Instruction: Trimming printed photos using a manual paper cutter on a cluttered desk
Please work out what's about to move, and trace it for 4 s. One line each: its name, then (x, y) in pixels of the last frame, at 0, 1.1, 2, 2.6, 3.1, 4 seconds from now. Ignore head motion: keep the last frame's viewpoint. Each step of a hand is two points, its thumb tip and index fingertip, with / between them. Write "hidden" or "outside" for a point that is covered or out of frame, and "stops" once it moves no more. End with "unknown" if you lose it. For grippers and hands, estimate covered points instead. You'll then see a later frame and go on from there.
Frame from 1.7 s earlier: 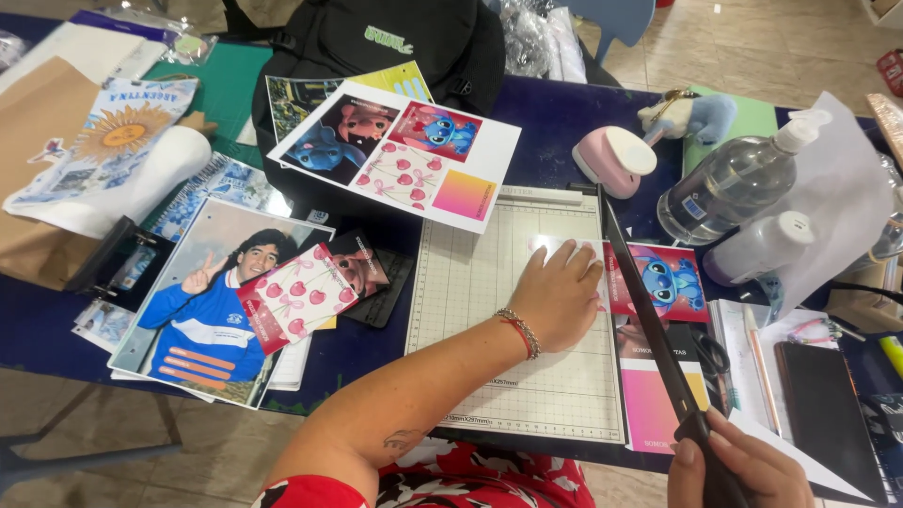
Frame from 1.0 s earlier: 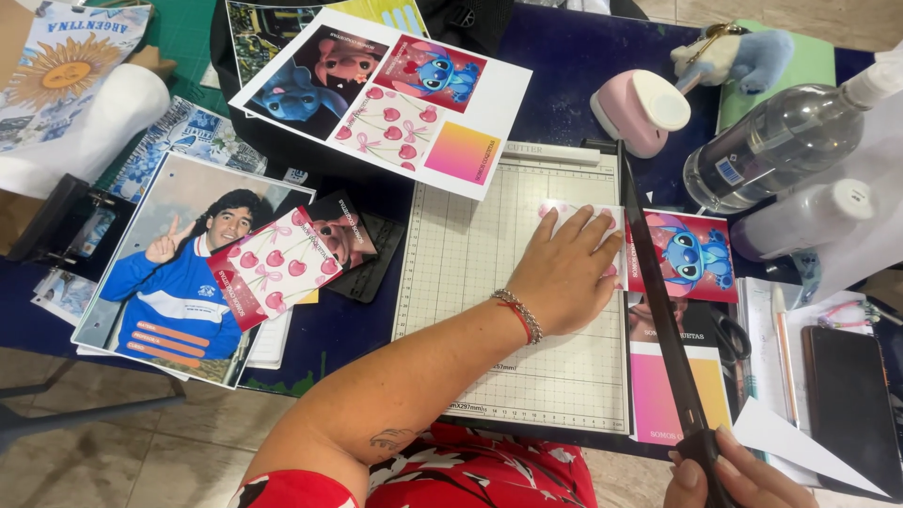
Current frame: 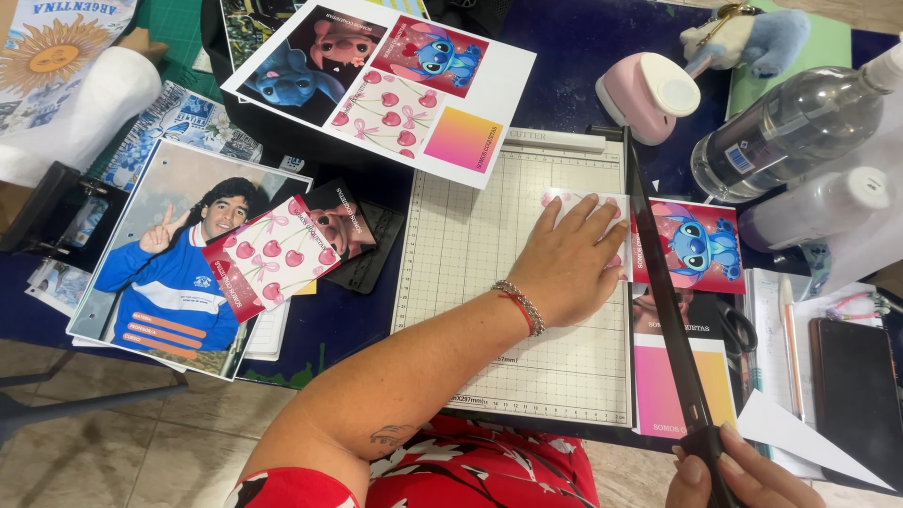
left hand: (623, 265)/(626, 225) (621, 262)/(625, 225) (623, 265)/(626, 225) (621, 265)/(625, 226) (622, 266)/(626, 226) (614, 285)/(614, 240)
right hand: (704, 437)/(702, 456) (697, 451)/(722, 462) (694, 450)/(726, 463) (706, 448)/(724, 455) (697, 454)/(733, 462) (698, 452)/(726, 459)

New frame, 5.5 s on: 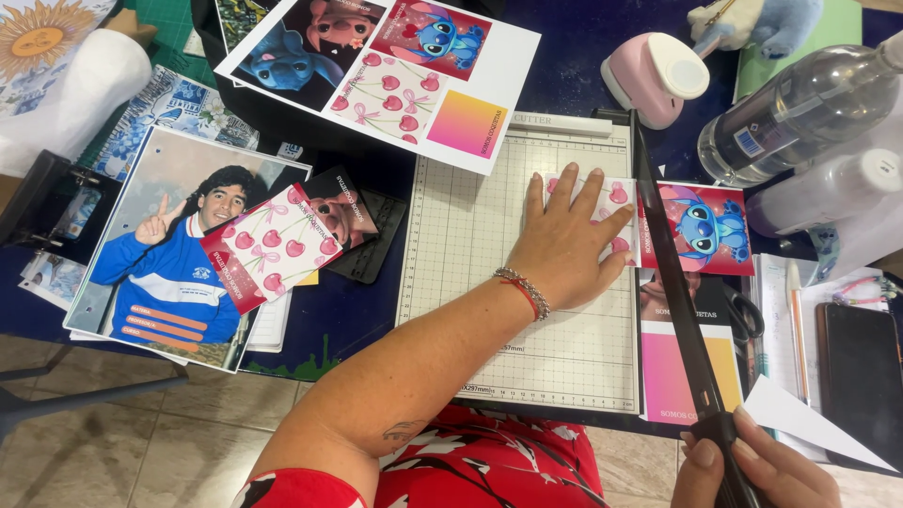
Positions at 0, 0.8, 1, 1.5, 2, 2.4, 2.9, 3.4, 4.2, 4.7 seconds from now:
black paper cutter blade arm: (683, 313) (682, 314) (682, 313) (682, 315) (682, 315) (659, 320) (661, 336) (696, 335) (685, 326) (684, 322)
right hand: (710, 437)/(737, 450) (706, 434)/(732, 449) (706, 435)/(732, 450) (704, 435)/(737, 453) (704, 434)/(735, 452) (661, 438)/(695, 452) (662, 445)/(693, 461) (713, 442)/(743, 457) (703, 443)/(736, 458) (702, 439)/(735, 455)

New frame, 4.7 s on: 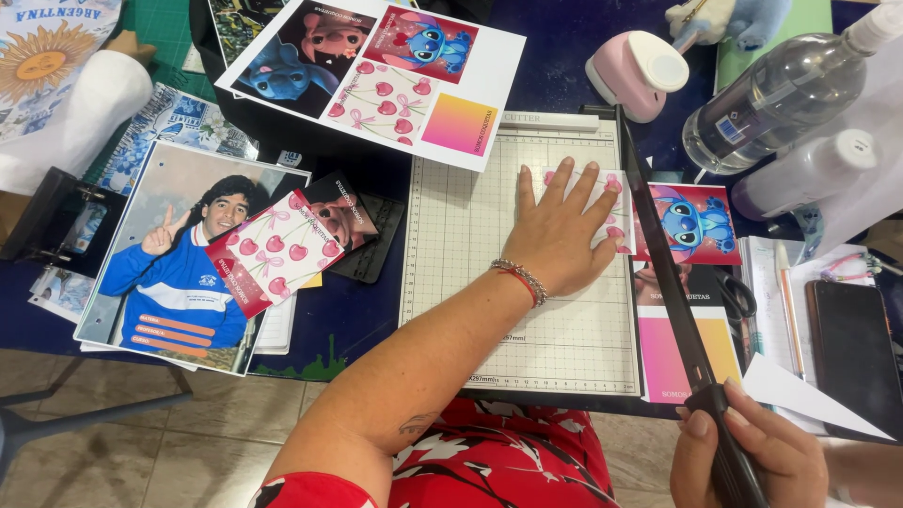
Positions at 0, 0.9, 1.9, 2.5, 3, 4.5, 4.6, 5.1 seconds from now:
pink cherry print card: (587, 212) (587, 211) (584, 237) (598, 226) stops
left hand: (620, 231)/(615, 186) (619, 231)/(614, 186) (591, 258)/(608, 229) (618, 252)/(617, 211) stops
right hand: (699, 411)/(731, 423) (692, 412)/(725, 425) (717, 402)/(737, 411) (698, 409)/(719, 426) (686, 415)/(719, 425) (680, 418)/(713, 427) stops

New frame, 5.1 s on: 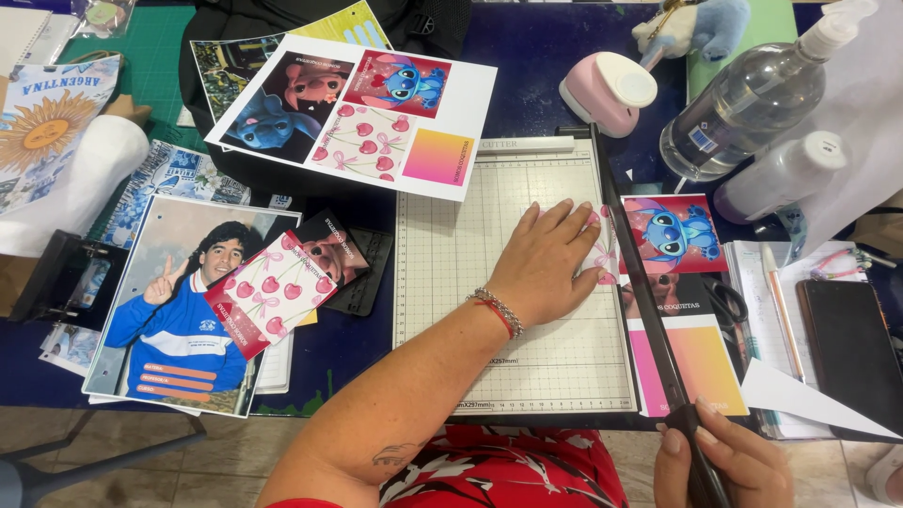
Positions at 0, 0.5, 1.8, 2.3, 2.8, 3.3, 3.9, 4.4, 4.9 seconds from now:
black paper cutter blade arm: (650, 317) (651, 318) (665, 331) (676, 318) (679, 329) (661, 325) (655, 327) stops
left hand: (600, 270)/(598, 225) (603, 270)/(603, 227) (599, 272)/(579, 235) (586, 295)/(590, 271) (609, 282)/(604, 241) (606, 276)/(598, 234) stops
right hand: (671, 435)/(704, 440) (672, 437)/(704, 436) (687, 431)/(713, 447) (710, 416)/(731, 438) (716, 419)/(731, 437) (695, 421)/(709, 438) (682, 430)/(698, 445) stops

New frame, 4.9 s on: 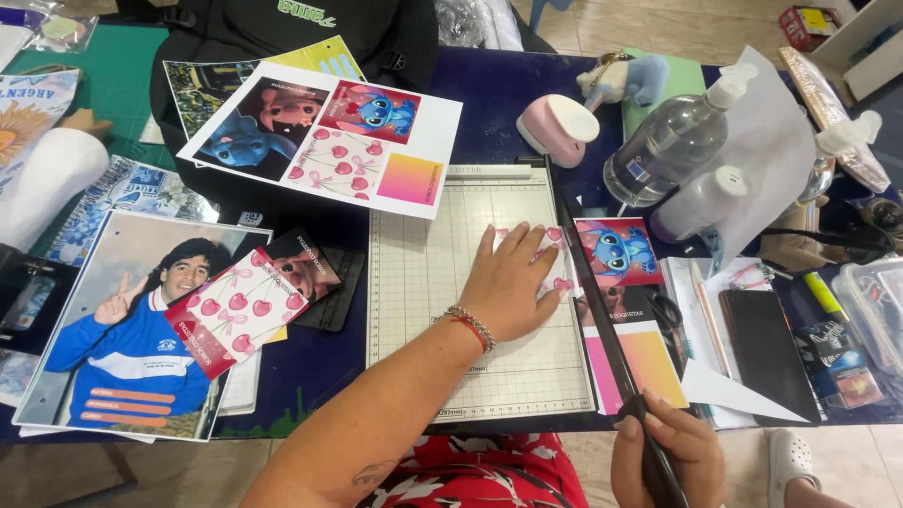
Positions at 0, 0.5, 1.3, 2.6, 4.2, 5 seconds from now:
black paper cutter blade arm: (604, 322) (605, 322) (609, 323) (607, 324) (583, 295) (583, 295)
pink cherry print card: (532, 261) (532, 262) (534, 263) (534, 263) (372, 335) (237, 289)
red card with blue Stitch: (615, 251) (615, 251) (615, 251) (615, 251) (617, 236) (568, 325)
left hand: (565, 286)/(556, 249) (563, 286)/(555, 250) (565, 286)/(557, 249) (564, 286)/(556, 250) (336, 373)/(382, 368) (488, 418)/(480, 320)
right hand: (630, 420)/(648, 429) (629, 422)/(648, 428) (631, 420)/(651, 429) (627, 421)/(650, 428) (655, 263)/(628, 240) (612, 353)/(592, 338)

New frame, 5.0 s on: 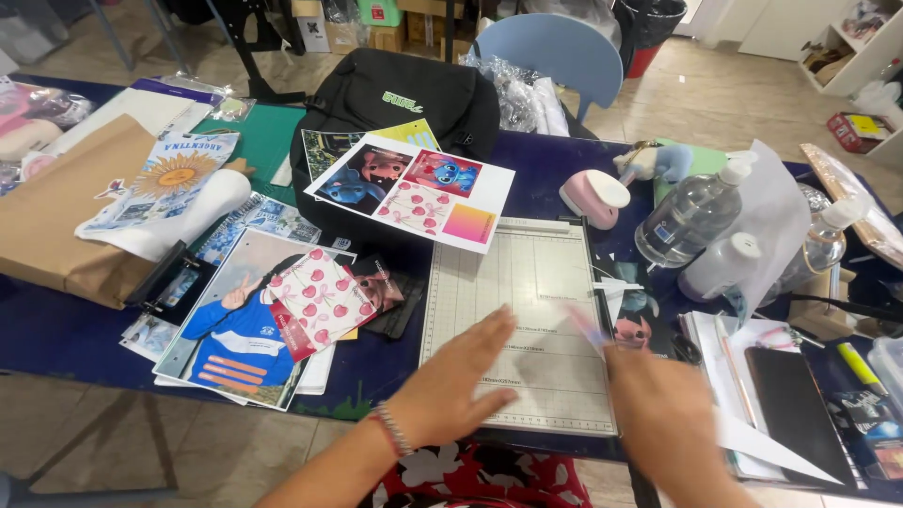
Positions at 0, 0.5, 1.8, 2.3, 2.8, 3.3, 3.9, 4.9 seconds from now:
black paper cutter blade arm: (607, 332) (622, 376) hidden (636, 372) (628, 360) (623, 352) (622, 351) (613, 364)
red card with blue Stitch: (586, 327) (545, 358) (566, 306) stops
left hand: (516, 394)/(516, 320) (555, 397)/(551, 333) (594, 341)/(590, 292) (595, 341)/(590, 292) (594, 341)/(588, 291) (599, 347)/(589, 293) stops
right hand: (625, 364)/(608, 350) (667, 507)/(654, 445) unknown

